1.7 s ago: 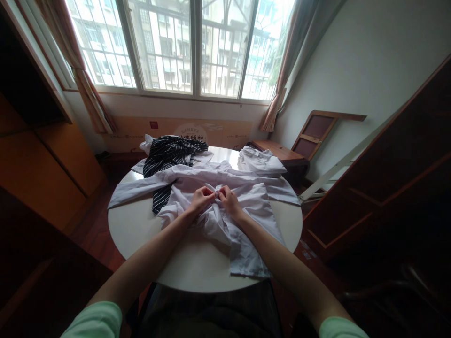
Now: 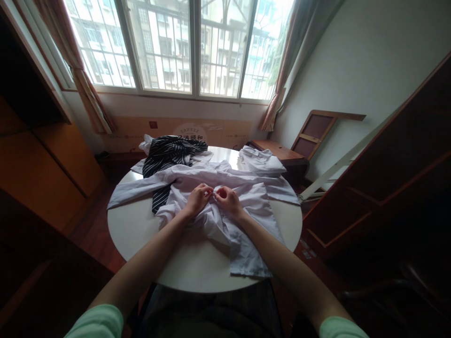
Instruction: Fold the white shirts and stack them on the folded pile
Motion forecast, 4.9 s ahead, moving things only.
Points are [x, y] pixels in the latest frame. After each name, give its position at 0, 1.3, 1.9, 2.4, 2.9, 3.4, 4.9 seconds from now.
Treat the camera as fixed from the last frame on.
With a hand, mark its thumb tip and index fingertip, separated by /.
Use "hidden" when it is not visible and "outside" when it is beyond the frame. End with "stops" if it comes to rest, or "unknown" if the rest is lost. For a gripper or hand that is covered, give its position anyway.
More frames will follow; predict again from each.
left hand: [211, 194]/[214, 193] [213, 194]/[211, 192] [205, 225]/[205, 218] [188, 216]/[189, 221] [178, 203]/[169, 215] [214, 209]/[213, 206] [212, 207]/[213, 205]
right hand: [215, 195]/[217, 195] [218, 194]/[219, 188] [229, 183]/[228, 182] [224, 190]/[223, 185] [225, 190]/[224, 184] [226, 211]/[227, 206] [219, 204]/[215, 205]

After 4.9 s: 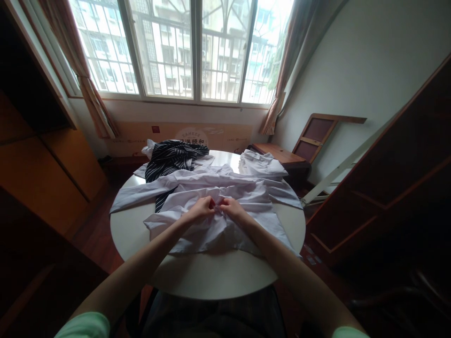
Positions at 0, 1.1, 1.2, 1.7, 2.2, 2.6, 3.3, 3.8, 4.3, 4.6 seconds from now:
left hand: [214, 211]/[215, 209] [217, 206]/[218, 202] [216, 205]/[218, 202] [217, 209]/[220, 202] [218, 207]/[219, 203] [219, 205]/[218, 202] [216, 205]/[215, 201] stops
right hand: [221, 208]/[217, 209] [226, 201]/[225, 204] [225, 202]/[225, 205] [227, 200]/[226, 202] [226, 202]/[222, 205] [226, 199]/[220, 204] [219, 204]/[217, 203] stops

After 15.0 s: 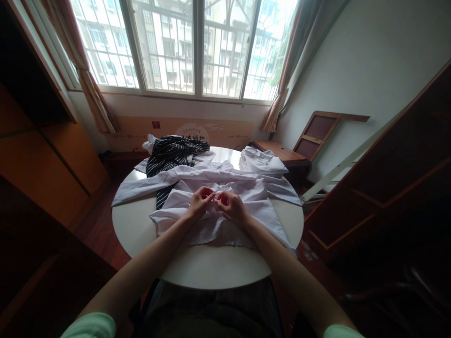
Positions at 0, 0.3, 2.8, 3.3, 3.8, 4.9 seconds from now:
white long-sleeved button shirt: [216, 202] [216, 202] [231, 237] [252, 232] [247, 227] [251, 235]
left hand: [217, 194]/[214, 194] [217, 195]/[215, 195] [208, 202]/[215, 202] [202, 182]/[208, 186] [204, 181]/[208, 185] unknown
right hand: [216, 202]/[218, 201] [218, 203]/[218, 203] [237, 217]/[230, 215] [284, 179]/[286, 176] [269, 169]/[264, 172] [250, 167]/[245, 172]

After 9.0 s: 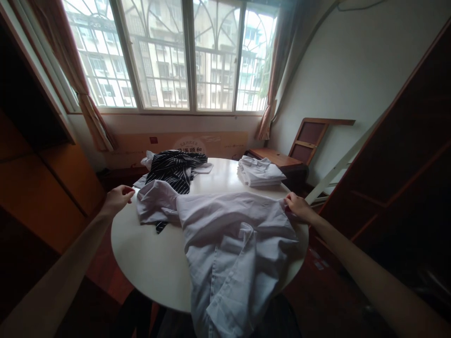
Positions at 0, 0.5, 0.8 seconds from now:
left hand: [138, 194]/[135, 194] [146, 201]/[145, 204] unknown

